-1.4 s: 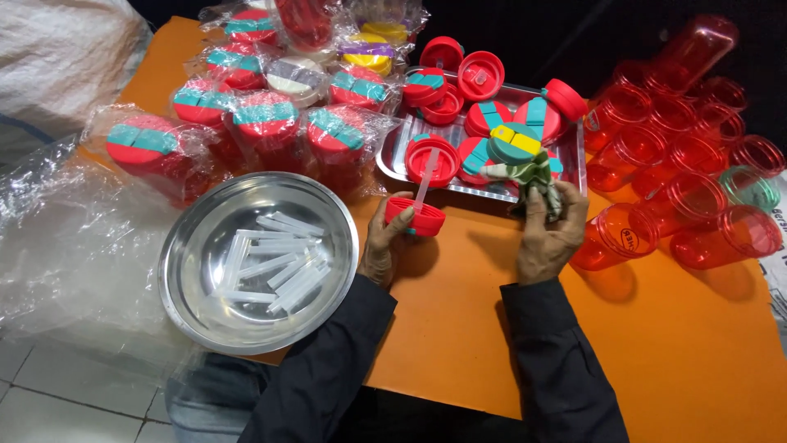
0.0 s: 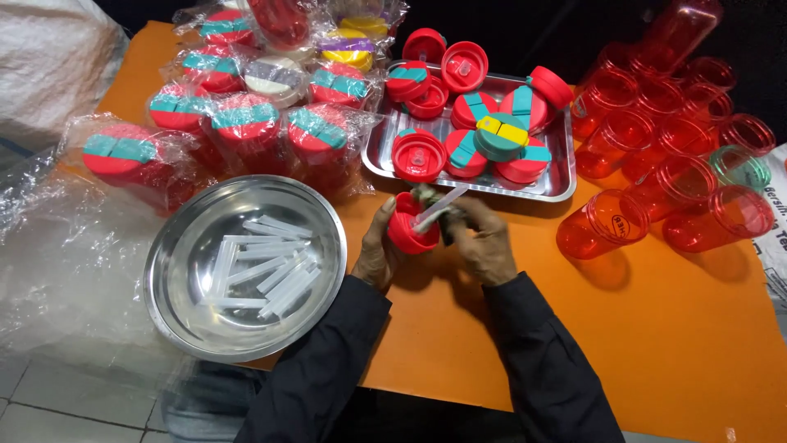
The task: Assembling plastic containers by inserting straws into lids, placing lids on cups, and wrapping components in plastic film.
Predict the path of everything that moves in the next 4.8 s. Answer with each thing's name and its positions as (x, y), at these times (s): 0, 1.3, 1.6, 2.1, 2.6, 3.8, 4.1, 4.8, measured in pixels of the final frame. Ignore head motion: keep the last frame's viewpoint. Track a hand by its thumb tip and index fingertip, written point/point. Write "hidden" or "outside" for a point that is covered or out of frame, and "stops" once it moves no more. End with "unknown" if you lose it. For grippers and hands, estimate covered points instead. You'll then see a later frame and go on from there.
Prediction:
red and teal lid with straw: (413, 224) (418, 223) (418, 225) (421, 226) (429, 230) (418, 232) (423, 222) (425, 230)
green patterned cloth: (440, 209) (431, 203) (434, 200) (444, 188) (479, 178) (466, 196) (457, 195) (459, 193)
left hand: (390, 196)/(416, 203) (404, 204)/(412, 204) (400, 197)/(424, 202) (403, 204)/(422, 208) (446, 255)/(418, 204) (393, 200)/(423, 220) (425, 225)/(416, 196) (420, 217)/(424, 210)
right hand: (456, 214)/(451, 201) (455, 216)/(441, 199) (460, 215)/(438, 204) (471, 203)/(462, 182) (478, 198)/(475, 182) (466, 204)/(464, 191) (446, 210)/(451, 196) (457, 204)/(464, 198)

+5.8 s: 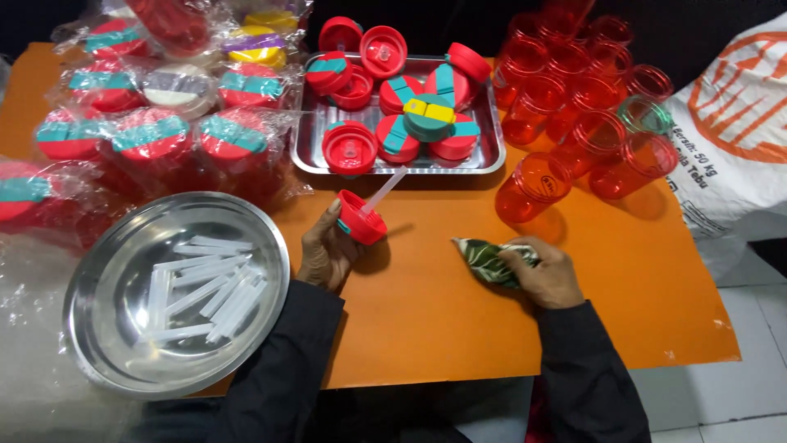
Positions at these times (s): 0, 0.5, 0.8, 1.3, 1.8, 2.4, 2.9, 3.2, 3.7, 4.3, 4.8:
red and teal lid with straw: (360, 218) (356, 223) (356, 239) (224, 234) (354, 195) (376, 206) (377, 206) (372, 207) (367, 199) (366, 201) (365, 208)
translucent red cup: (531, 188) (533, 192) (509, 205) (387, 233) (389, 237) (386, 229) (387, 232) (379, 233) (375, 228) (371, 231) (377, 239)
left hand: (335, 200)/(351, 202) (327, 207)/(347, 202) (322, 224)/(352, 214) (202, 252)/(202, 179) (392, 221)/(333, 147) (399, 228)/(342, 164) (410, 232)/(353, 166) (412, 239)/(337, 172) (401, 230)/(339, 180) stops
right hand: (497, 251)/(503, 243) (505, 201)/(576, 157) (486, 213)/(539, 172) (364, 248)/(405, 179) (358, 246)/(401, 187) (373, 248)/(393, 204) (376, 246)/(392, 196) (380, 249)/(394, 195) (387, 250)/(394, 191) (404, 244)/(397, 178) (348, 240)/(350, 172)

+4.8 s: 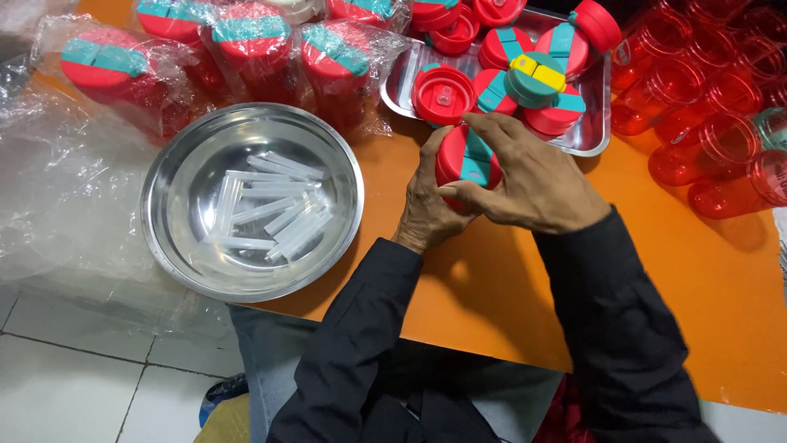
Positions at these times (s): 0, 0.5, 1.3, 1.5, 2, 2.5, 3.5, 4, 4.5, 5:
left hand: (494, 197)/(450, 124) (493, 195)/(452, 132) (488, 190)/(455, 136) (491, 201)/(453, 142) (494, 198)/(452, 145) (492, 196)/(446, 134) (495, 202)/(452, 138) (496, 202)/(453, 141) (497, 198)/(448, 137) (494, 199)/(447, 141)
right hand: (446, 188)/(462, 115) (466, 203)/(447, 129) (452, 192)/(475, 133) (458, 206)/(461, 109) (446, 187)/(514, 163) (469, 201)/(451, 122) (486, 209)/(447, 132) (484, 211)/(457, 124) (467, 146)/(484, 98) (459, 207)/(463, 124)

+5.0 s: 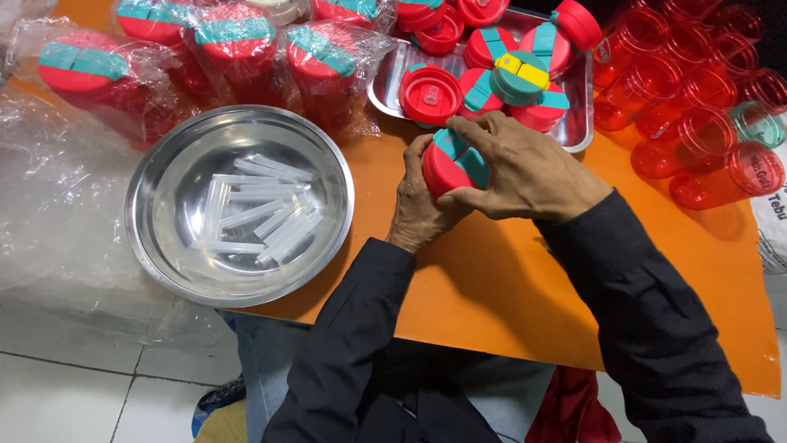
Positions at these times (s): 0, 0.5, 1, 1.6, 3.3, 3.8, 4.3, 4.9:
red and teal lid with straw: (456, 161) (461, 165) (459, 156) (457, 150) (512, 147) hidden hidden hidden
translucent red cup: (449, 194) (451, 201) (445, 193) (443, 188) (444, 200) (401, 208) stops
left hand: (480, 193)/(432, 138) (484, 204)/(439, 143) (466, 201)/(434, 143) (469, 197)/(440, 141) (455, 263)/(445, 233) (278, 392)/(283, 370) outside outside
right hand: (445, 203)/(447, 121) (468, 222)/(457, 114) (450, 206)/(473, 114) (460, 198)/(463, 99) (463, 200)/(508, 172) unknown

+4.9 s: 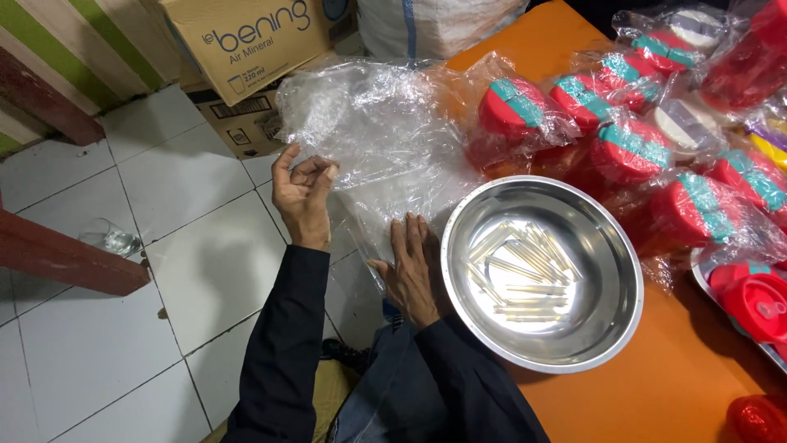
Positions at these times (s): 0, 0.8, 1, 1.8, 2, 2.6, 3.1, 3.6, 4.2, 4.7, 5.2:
clear plastic bag: (366, 129) (306, 92) (368, 141) (377, 141) (370, 125) (317, 106) (351, 81) (364, 89) (357, 99) (425, 164) (566, 226)
left hand: (335, 168)/(300, 147) (312, 171)/(308, 148) (397, 204)/(409, 198) (312, 150)/(322, 135) (311, 117)/(315, 118) (199, 73)/(206, 75) (256, 106)/(270, 103) (292, 133)/(298, 117) (303, 149)/(290, 121) (410, 234)/(401, 206) (414, 259)/(480, 222)
right hand: (366, 261)/(393, 226) (368, 258)/(399, 221) (381, 254)/(395, 234) (372, 254)/(408, 219) (373, 252)/(409, 218) (378, 249)/(409, 215) (373, 252)/(404, 219) (377, 250)/(399, 229) (373, 267)/(377, 244) (466, 253)/(486, 229) (588, 330)/(613, 304)

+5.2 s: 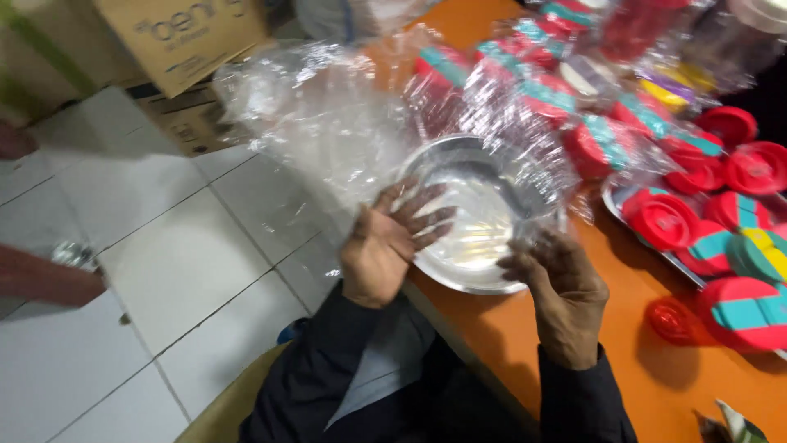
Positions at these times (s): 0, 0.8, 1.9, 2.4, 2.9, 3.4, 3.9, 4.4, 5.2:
clear plastic bag: (492, 172) (531, 247) (598, 355) (610, 263) (557, 284) (565, 314) (536, 356) (558, 384) (546, 392)
left hand: (358, 209)/(417, 174) (443, 216)/(443, 191) (562, 442)/(648, 384) (593, 277)/(591, 255) (597, 238)/(601, 233) (579, 328)/(582, 286) (568, 335)/(568, 275) (579, 346)/(596, 325) (580, 331)/(587, 336)
right hand: (518, 258)/(535, 232) (632, 312)/(620, 301) (712, 439)/(698, 425) (672, 413)/(716, 354) (593, 378)/(595, 358) (601, 409)/(592, 396) (590, 393)/(594, 390) (621, 412)/(644, 412) (611, 362)/(615, 345)

